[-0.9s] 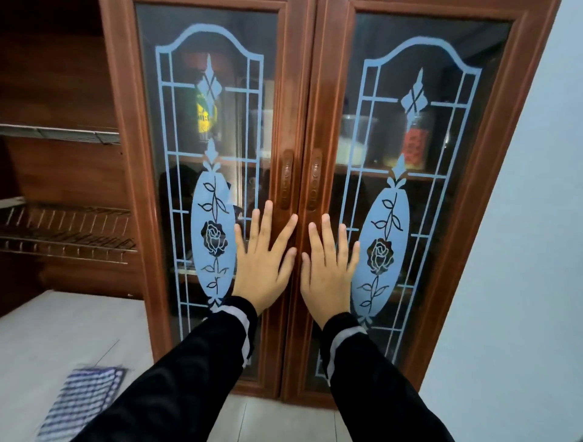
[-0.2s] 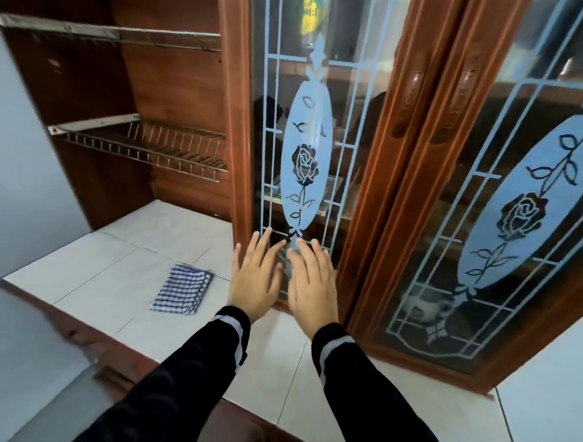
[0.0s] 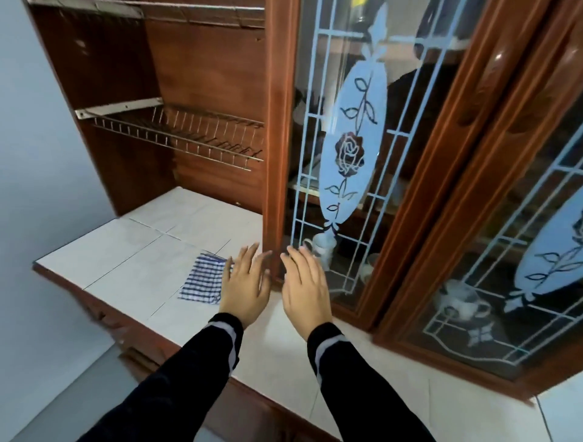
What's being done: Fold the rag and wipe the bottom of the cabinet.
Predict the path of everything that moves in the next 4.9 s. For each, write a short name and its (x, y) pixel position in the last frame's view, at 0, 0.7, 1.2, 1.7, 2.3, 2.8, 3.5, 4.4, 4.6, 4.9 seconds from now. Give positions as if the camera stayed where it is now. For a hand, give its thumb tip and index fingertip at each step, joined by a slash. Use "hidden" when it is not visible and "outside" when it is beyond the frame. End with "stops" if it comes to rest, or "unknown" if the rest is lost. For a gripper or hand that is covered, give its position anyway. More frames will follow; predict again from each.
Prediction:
blue and white checkered rag: (205, 278) (205, 278) (209, 259) (215, 247) (213, 244) (199, 244) (184, 225) (175, 206) (174, 209) (179, 232)
left hand: (265, 271)/(267, 256) (206, 298)/(202, 280) (199, 278)/(203, 265) (200, 257)/(210, 246) (200, 245)/(212, 241) (191, 250)/(203, 242) (185, 204)/(195, 205) (174, 186)/(176, 185) (171, 188)/(172, 192) (190, 199)/(187, 204)
right hand: (289, 276)/(285, 255) (219, 293)/(222, 274) (224, 285)/(216, 274) (230, 266)/(223, 254) (221, 256)/(223, 251) (206, 262)/(209, 258) (209, 206)/(208, 208) (202, 189)/(202, 192) (200, 194)/(198, 198) (212, 205)/(209, 211)

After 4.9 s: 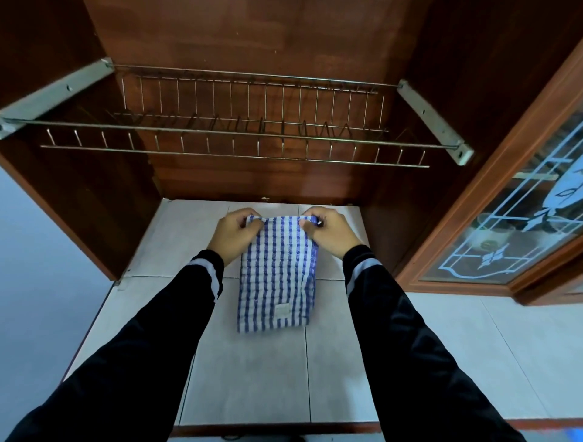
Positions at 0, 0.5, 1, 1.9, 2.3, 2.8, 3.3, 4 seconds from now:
blue and white checkered rag: (278, 272) (279, 277) (278, 293) (278, 288) (281, 278) (299, 260) (318, 247) (341, 246)
left hand: (259, 220)/(262, 228) (257, 245)/(261, 243) (252, 301)/(259, 295) (261, 304)/(258, 275) (267, 293)/(264, 265) (288, 273)/(281, 254) (310, 257)/(305, 239) (332, 257)/(327, 239)
right hand: (301, 219)/(301, 227) (305, 241)/(301, 240) (304, 300)/(301, 294) (278, 301)/(288, 279) (282, 292)/(289, 275) (295, 272)/(307, 250) (323, 258)/(328, 238) (344, 256)/(351, 238)

